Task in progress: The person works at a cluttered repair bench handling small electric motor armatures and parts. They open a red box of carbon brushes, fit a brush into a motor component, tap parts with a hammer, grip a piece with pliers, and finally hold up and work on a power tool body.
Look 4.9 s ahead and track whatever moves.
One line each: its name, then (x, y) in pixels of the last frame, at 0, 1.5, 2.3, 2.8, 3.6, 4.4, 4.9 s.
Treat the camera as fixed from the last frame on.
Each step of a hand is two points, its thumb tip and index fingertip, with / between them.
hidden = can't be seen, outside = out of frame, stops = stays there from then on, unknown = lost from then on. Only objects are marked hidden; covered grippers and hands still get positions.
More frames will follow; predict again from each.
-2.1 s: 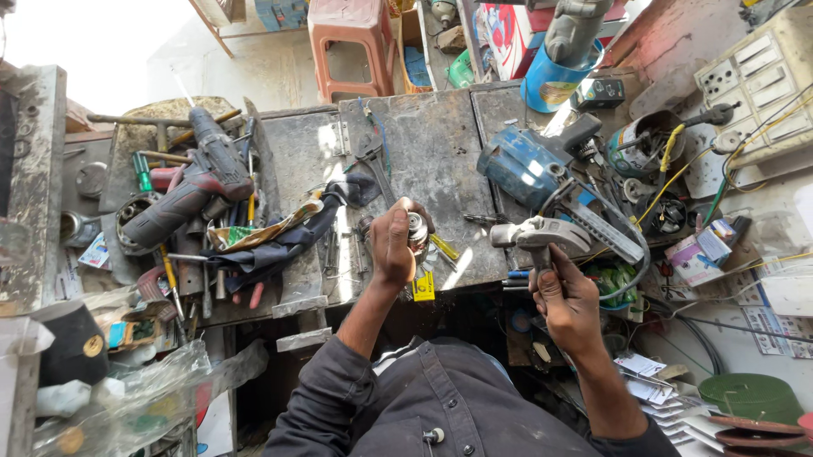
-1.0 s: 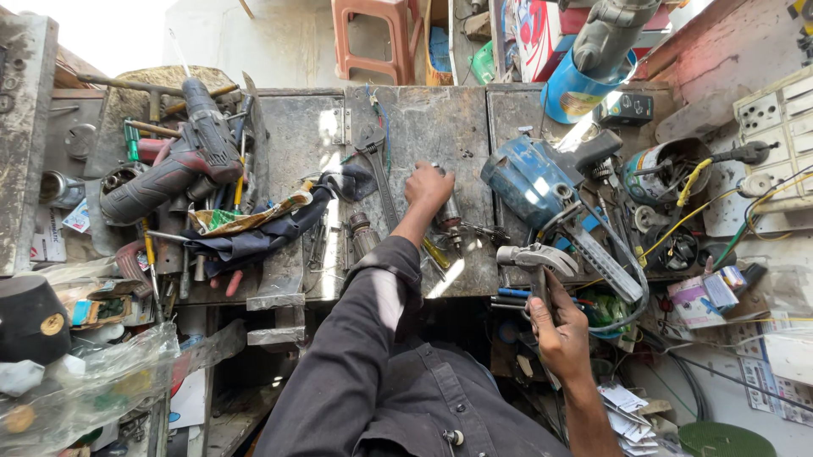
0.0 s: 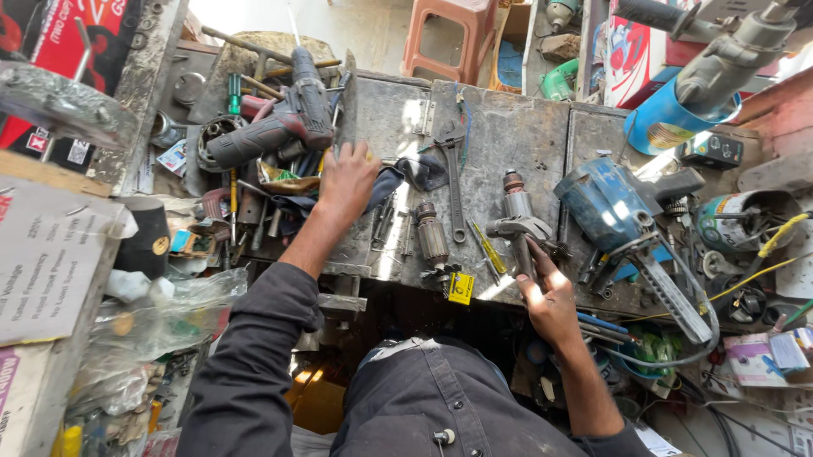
steel claw hammer: (522, 242) (453, 211) (252, 175) (262, 181) (278, 174) (301, 181) (301, 181)
dark blue cloth rag: (318, 193) (246, 171) (195, 179) (220, 181) (220, 181) (206, 202) (185, 163)
steel shaft with gears: (545, 252) (545, 252) (545, 252) (546, 247) (570, 254) (514, 239) (478, 238)
crumpled green and yellow wrapper: (290, 176) (331, 155) (283, 176) stops
left hand: (365, 173)/(371, 166) (216, 150)/(204, 137) (266, 181)/(260, 182) (275, 191)/(251, 186) (319, 202)/(302, 192) (187, 198)/(176, 198) (151, 121)/(141, 118)
right hand: (522, 278)/(527, 241) (454, 255)/(458, 207) (252, 239)/(259, 184) (539, 244)/(541, 232) (561, 250)/(574, 248) (506, 250)/(513, 228) (464, 252)/(469, 228)

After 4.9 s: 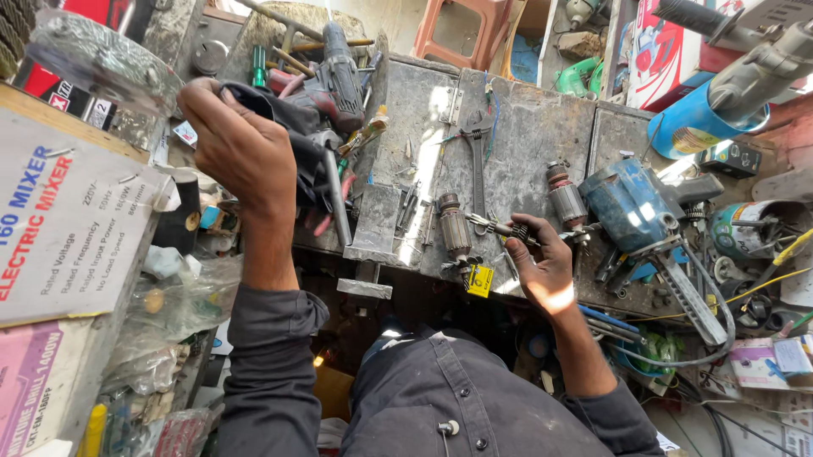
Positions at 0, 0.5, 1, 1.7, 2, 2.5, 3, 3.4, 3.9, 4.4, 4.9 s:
dark blue cloth rag: (286, 133) (322, 182) (358, 230) (330, 232) (332, 232) (344, 239) (398, 293) (406, 275) (369, 280) (356, 285) (347, 285)
steel shaft with gears: (506, 230) (493, 226) (492, 227) (458, 234) (447, 236) (360, 188) (297, 273) (366, 282) (345, 304) stops
right hand: (508, 242)/(513, 218) (499, 236)/(503, 212) (495, 237)/(499, 208) (469, 240)/(470, 215) (460, 240)/(460, 213) (379, 274)/(397, 212) (449, 295)/(444, 263) (446, 289)/(449, 276) (418, 321)/(421, 298) (385, 317)/(386, 309) (367, 328)/(366, 322)

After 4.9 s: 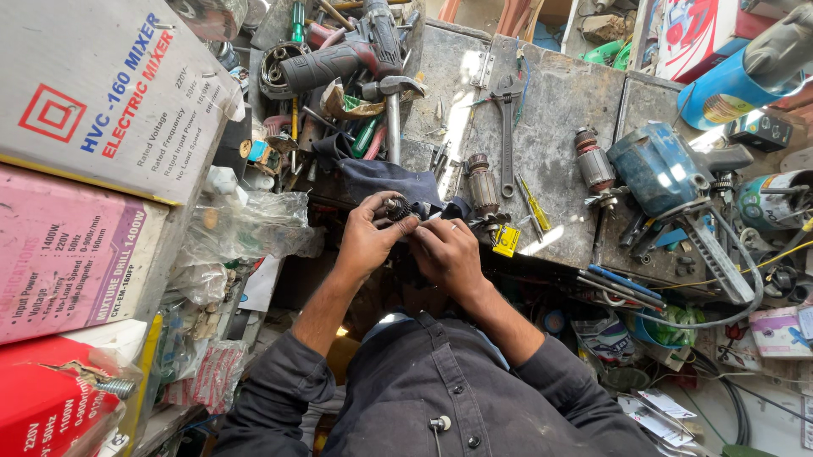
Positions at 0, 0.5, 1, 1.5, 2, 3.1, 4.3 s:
dark blue cloth rag: (400, 187) (393, 183) (402, 191) (416, 202) (403, 190) (396, 179) (396, 179)
steel shaft with gears: (394, 208) (395, 212) (423, 216) (414, 208) (415, 218) (406, 215) (405, 216)
left hand: (415, 220)/(405, 200) (411, 234)/(401, 203) (443, 237)/(441, 208) (424, 226)/(427, 197) (398, 234)/(413, 216) (411, 227)/(415, 178) (403, 228)/(412, 176)
right hand: (412, 238)/(412, 230) (416, 222)/(419, 211) (434, 252)/(437, 214) (460, 234)/(459, 223) (432, 247)/(434, 228) (537, 241)/(533, 236) (394, 293)/(402, 289)

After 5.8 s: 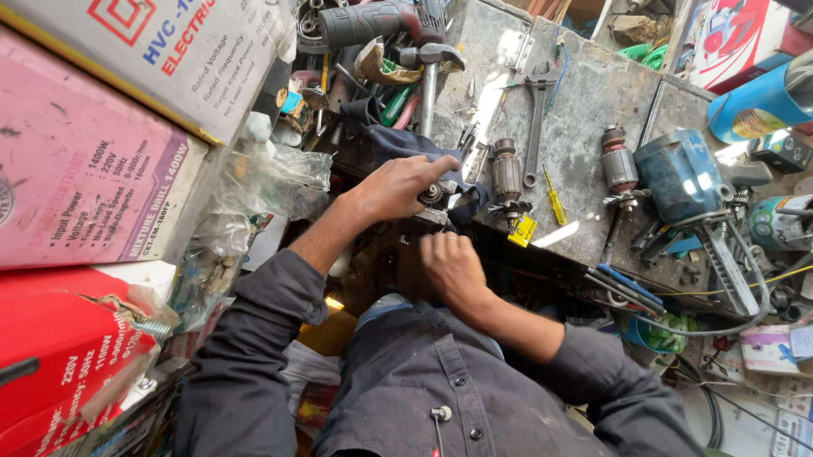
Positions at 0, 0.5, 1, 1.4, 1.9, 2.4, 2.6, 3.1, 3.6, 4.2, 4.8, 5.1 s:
thin steel rod: hidden hidden (447, 249) (424, 240) (435, 242) (449, 245) (430, 237) (437, 237) (446, 238) (431, 236) (409, 230) (395, 227)
left hand: (419, 200)/(452, 163) (426, 196)/(454, 161) (429, 200)/(456, 164) (435, 201)/(454, 166) (425, 198)/(451, 166) (431, 200)/(449, 175) (434, 200)/(450, 176) (425, 197)/(453, 172) (423, 195)/(453, 173) (438, 205)/(460, 171) stops
right hand: (433, 255)/(437, 249) (368, 211)/(360, 210) (432, 251)/(418, 265) (428, 249)/(427, 243) (365, 210)/(351, 217) (437, 246)/(430, 257) (439, 251)/(431, 258) (353, 206)/(347, 210) (431, 235)/(421, 250) (433, 246)/(423, 245) (372, 194)/(362, 199) (393, 211)/(390, 220)

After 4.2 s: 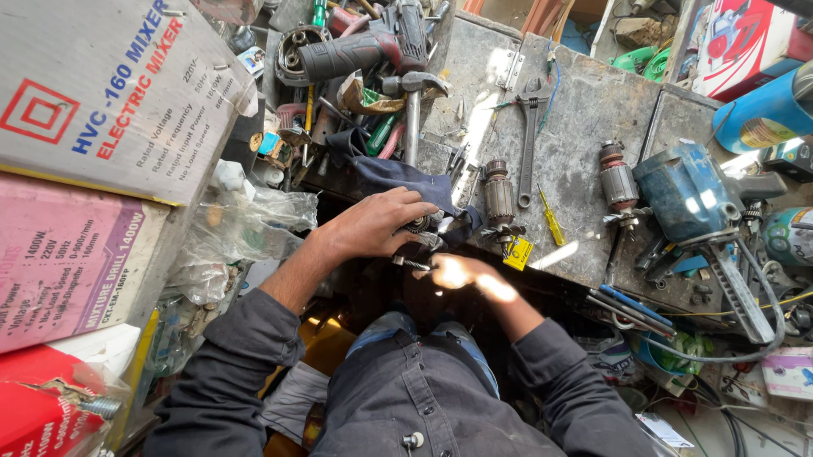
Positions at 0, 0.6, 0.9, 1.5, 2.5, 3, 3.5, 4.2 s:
thin steel rod: (418, 265) (390, 264) (372, 263) (416, 265) (415, 268) (411, 277) (401, 275) (388, 272)
right hand: (421, 275)/(412, 273) (353, 228)/(342, 233) (373, 245)/(369, 256) (415, 275)/(417, 270) (408, 271)/(411, 273) (398, 269)/(394, 305) (344, 238)/(331, 228) (383, 262)/(363, 280)

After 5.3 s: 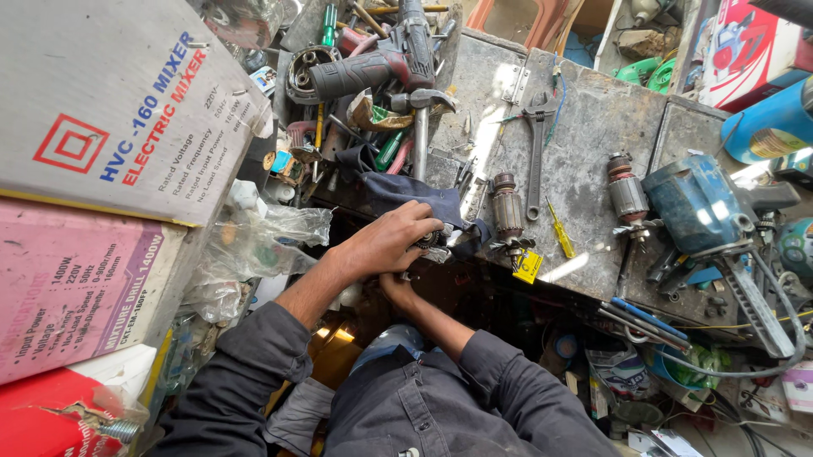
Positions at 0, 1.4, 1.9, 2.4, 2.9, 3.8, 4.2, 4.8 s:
steel shaft with gears: (428, 239) (441, 244) (445, 242) (451, 240) (448, 240) (449, 243) (442, 246) (435, 253)
thin steel rod: hidden (394, 288) (420, 282) hidden hidden hidden (448, 282) (424, 305)
left hand: (418, 254)/(440, 225) (440, 264)/(449, 231) (444, 262)/(453, 230) (453, 259)/(458, 228) (451, 261)/(457, 230) (453, 266)/(458, 233) (450, 268)/(448, 232) (442, 274)/(438, 238)
right hand: (368, 259)/(366, 248) (403, 272)/(403, 273) (428, 273)/(428, 276) (442, 268)/(446, 274) (447, 273)/(459, 282) (452, 272)/(456, 275) (442, 280)/(445, 279) (443, 308)/(452, 314)

